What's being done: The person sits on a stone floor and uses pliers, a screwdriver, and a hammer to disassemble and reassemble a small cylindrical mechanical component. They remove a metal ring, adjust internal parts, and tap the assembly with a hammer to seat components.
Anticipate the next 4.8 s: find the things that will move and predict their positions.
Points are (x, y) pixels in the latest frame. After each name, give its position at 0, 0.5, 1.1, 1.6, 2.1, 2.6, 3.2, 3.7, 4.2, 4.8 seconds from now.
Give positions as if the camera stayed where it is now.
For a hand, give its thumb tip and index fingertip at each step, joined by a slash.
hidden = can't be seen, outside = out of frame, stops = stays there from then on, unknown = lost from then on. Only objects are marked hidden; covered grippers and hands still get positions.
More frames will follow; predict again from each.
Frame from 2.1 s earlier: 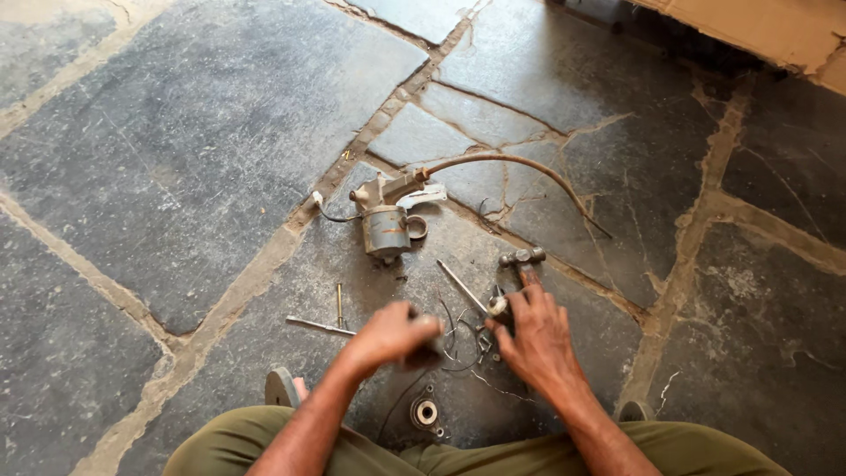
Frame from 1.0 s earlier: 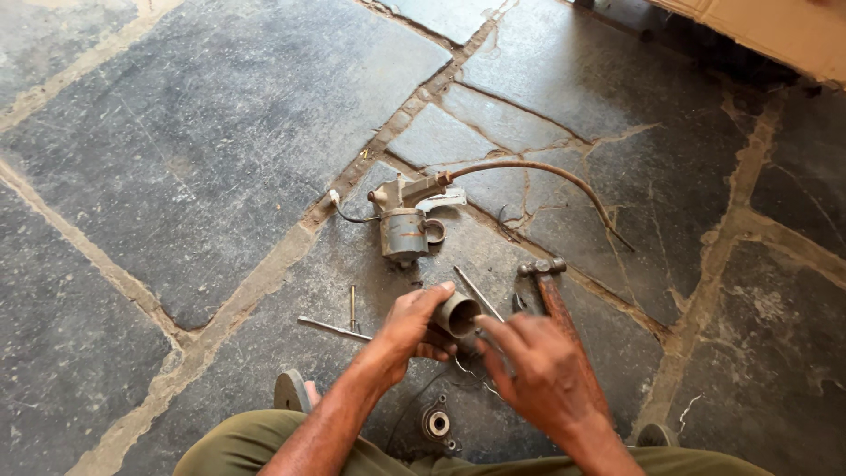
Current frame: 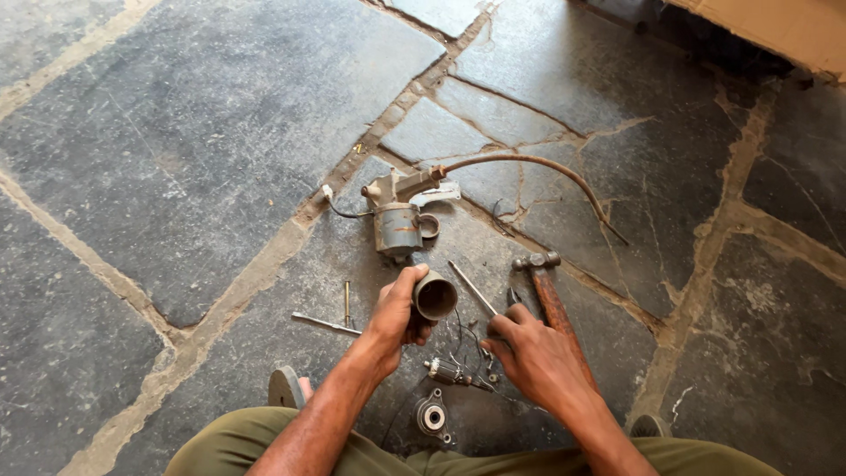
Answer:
grey cylindrical motor housing: (435, 296) (427, 285) (425, 287) (457, 308) (446, 302) (455, 307) (459, 305) (447, 296) (453, 302) (454, 300)
motor armature with shaft: (449, 373) (441, 369) (451, 351) (472, 326) (463, 312) (469, 316) (478, 312) (467, 300) stops
left hand: (420, 267)/(433, 298) (407, 258)/(428, 284) (404, 262)/(429, 288) (443, 283)/(446, 297) (426, 277)/(448, 304) (434, 284)/(458, 305) (439, 283)/(453, 293) (427, 280)/(458, 287) (454, 279)/(461, 290) (447, 276)/(459, 289)
right hand: (487, 344)/(494, 332) (447, 396)/(449, 372) (457, 369)/(478, 364) (472, 350)/(494, 331) (475, 344)/(482, 318) (478, 344)/(485, 322) (493, 333)/(506, 337) (492, 324)/(504, 310) (501, 325)/(512, 320) (500, 323)/(512, 318)

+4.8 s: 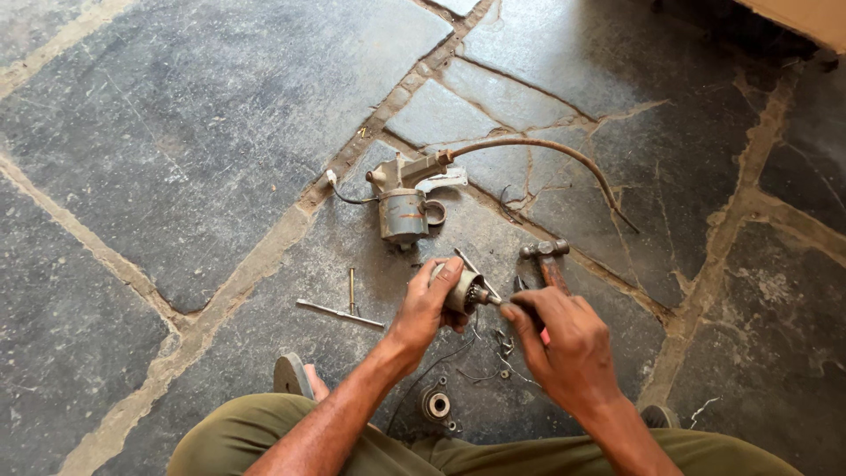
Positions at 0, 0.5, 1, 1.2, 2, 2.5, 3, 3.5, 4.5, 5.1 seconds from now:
grey cylindrical motor housing: (460, 288) (457, 290) (456, 286) (459, 293) (567, 286) (565, 288) (548, 290) (512, 308) stops
motor armature with shaft: (477, 294) (478, 298) (473, 292) (471, 294) (584, 261) (579, 257) (535, 261) (485, 287) hidden hidden
round metal end cap with black wire: (438, 405) (438, 405) (438, 405) (438, 405) (435, 404) (468, 334) (444, 267) (452, 267) (476, 278) (496, 274)
left hand: (453, 263)/(465, 277) (458, 268)/(464, 278) (444, 261)/(455, 270) (444, 259)/(462, 288) (437, 401)/(447, 354) (474, 360)/(481, 334) (417, 252)/(455, 244) (429, 259)/(455, 244) (471, 284)/(481, 251) (522, 370)/(488, 247)
right hand: (507, 312)/(519, 307) (505, 314)/(518, 308) (503, 312)/(517, 298) (503, 307)/(509, 294) (579, 274)/(566, 274) (580, 279)/(570, 278) (529, 294)/(559, 263) (487, 318)/(516, 278) (482, 322)/(512, 280) (532, 300)/(500, 302)

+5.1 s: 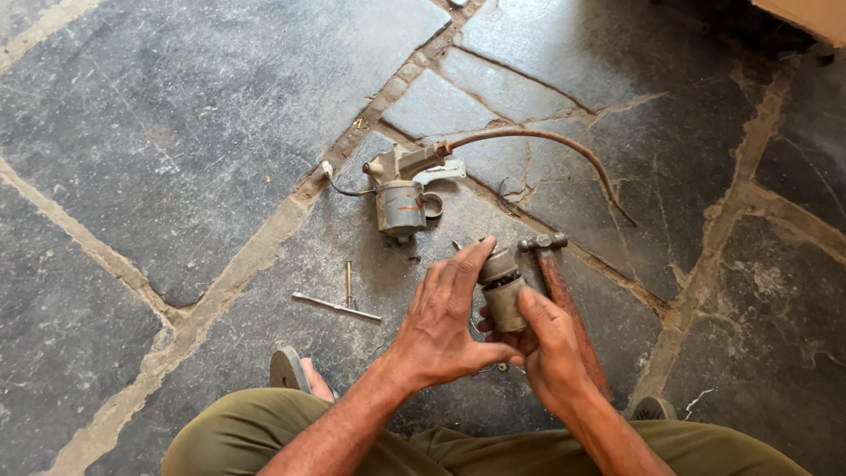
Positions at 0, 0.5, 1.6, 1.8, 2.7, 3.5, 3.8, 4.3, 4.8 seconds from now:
grey cylindrical motor housing: (506, 304) (489, 311) (488, 317) (491, 320) (470, 354) stops
motor armature with shaft: hidden hidden hidden hidden (442, 267) hidden hidden (472, 316) (472, 316)
round metal end cap with black wire: (494, 267) (483, 273) (479, 281) (482, 277) (427, 247) (454, 279) (446, 283) (435, 247) (419, 222)
red-handled pliers: (541, 321) (541, 321) (541, 321) (541, 321) (541, 321) (541, 321) (541, 321) (541, 321) (497, 324)
left hand: (520, 363)/(487, 240) (514, 350)/(491, 248) (469, 266)/(484, 257) (486, 285)/(486, 256) (407, 230)/(423, 230) (463, 264)/(454, 260) (463, 262)/(449, 264) (426, 214)/(435, 232) (397, 195)/(441, 195)
right hand: (530, 293)/(497, 295) (504, 307)/(483, 298) (482, 327)/(483, 289) (489, 324)/(483, 294) (461, 378)/(480, 343) (477, 318)/(471, 327) (467, 319)/(464, 326) (470, 301)/(479, 293) (528, 296)/(579, 274)

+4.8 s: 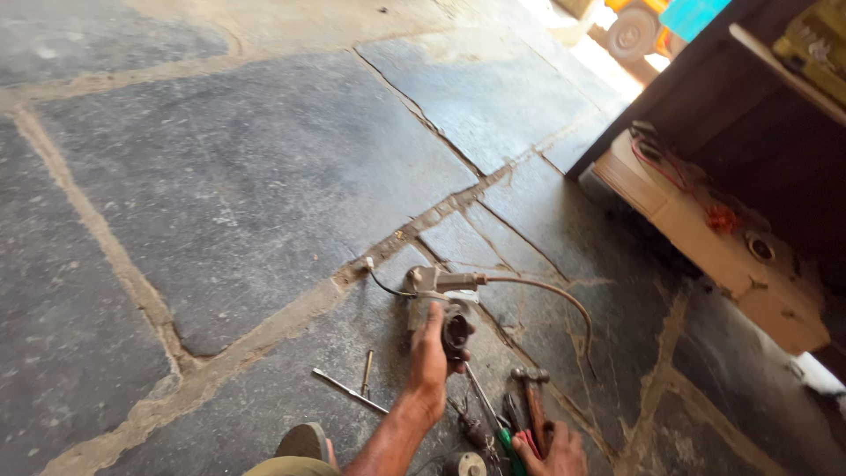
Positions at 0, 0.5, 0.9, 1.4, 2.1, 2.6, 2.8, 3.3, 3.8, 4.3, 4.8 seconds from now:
round metal end cap with black wire: (455, 332) (458, 323) (460, 323) (471, 328) (482, 325) (476, 320) (486, 327) (471, 361) (463, 367) stops
red-handled pliers: (522, 436) (512, 444) hidden hidden hidden hidden hidden (526, 418) (530, 422) (537, 417) (539, 416)
left hand: (428, 303)/(459, 313) (435, 287)/(468, 311) (439, 280)/(472, 305) (451, 268)/(475, 271) (469, 266)/(487, 275) (495, 278)/(490, 272) (509, 303)/(500, 286) (490, 365)/(478, 338) (480, 379)/(465, 343) (490, 385)/(471, 351) (480, 379)/(474, 357)
right hand: (501, 422)/(543, 410) (498, 463)/(524, 396) (496, 437)/(520, 382) (462, 402)/(478, 349) (453, 376)/(466, 333) (466, 372)/(477, 333) (502, 377)/(514, 346) (488, 441)/(502, 408) (462, 452)/(476, 416) (458, 441)/(468, 438) (463, 435)/(467, 434)

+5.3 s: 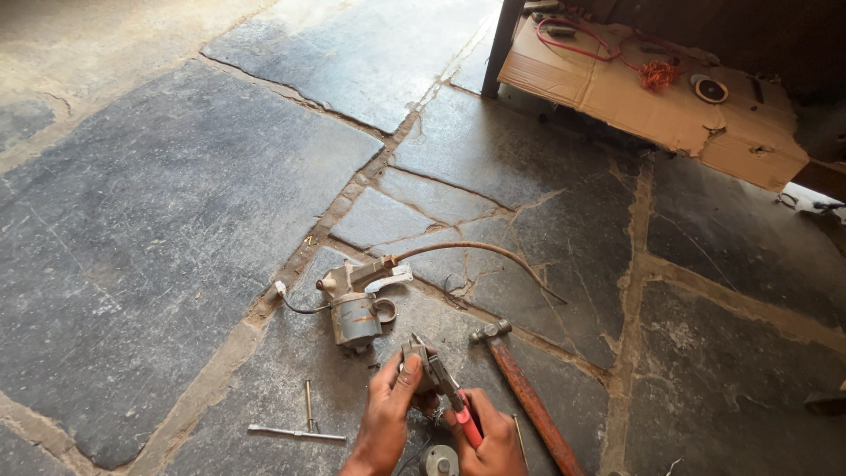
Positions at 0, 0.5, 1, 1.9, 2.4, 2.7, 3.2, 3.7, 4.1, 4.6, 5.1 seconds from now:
round metal end cap with black wire: (418, 368) (399, 363) (403, 377) (408, 351) (414, 352) (416, 353) (414, 355) (398, 372) (404, 390) (423, 378) (416, 381)
red-handled pliers: (459, 405) (485, 390) (485, 384) (458, 399) (455, 401) (457, 404) (460, 406) (435, 410) (449, 419) (464, 406) (460, 412)
left hand: (414, 355)/(438, 362) (363, 343)/(430, 354) (375, 341)/(444, 366) (431, 361)/(412, 327) (434, 368)/(420, 331) (434, 356)/(418, 331) (421, 355)/(417, 327) (377, 335)/(406, 364) (387, 346)/(413, 401) (462, 418)/(422, 342) (437, 394)/(414, 372)
right hand: (450, 411)/(454, 402) (470, 389)/(479, 364) (471, 383)/(479, 367) (444, 412)/(439, 396) (445, 415)/(445, 386) (436, 414)/(442, 404) (437, 399)/(444, 396) (441, 385)/(435, 388) (448, 411)/(450, 397) (449, 415)/(448, 414) (447, 416)/(450, 409)

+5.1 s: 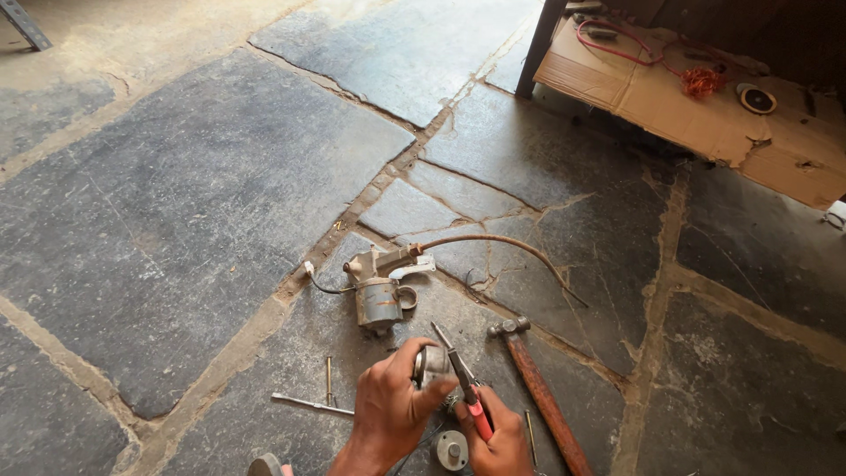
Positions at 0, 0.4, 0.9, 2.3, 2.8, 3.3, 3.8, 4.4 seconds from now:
motor armature with shaft: hidden hidden (453, 405) (461, 405) (471, 388) (464, 386) (455, 385) hidden
round metal end cap with black wire: (432, 366) (404, 382) (387, 335) (394, 345) (412, 359) (425, 367) (427, 367) (453, 358)
red-handled pliers: (473, 401) (452, 418) (519, 370) (531, 423) stops
left hand: (453, 379)/(431, 359) (387, 328)/(404, 401) (367, 304)/(396, 321) (375, 321)/(408, 314) (398, 336)/(416, 328) (415, 342)/(426, 330) (434, 353)/(426, 327) (464, 362)/(460, 345)
right hand: (459, 406)/(462, 399) (466, 417)/(468, 395) (527, 382)/(535, 371) (456, 417)/(472, 392) (474, 402)/(484, 375) (462, 401)/(476, 372) (452, 404)/(469, 377) (428, 395)/(439, 363)

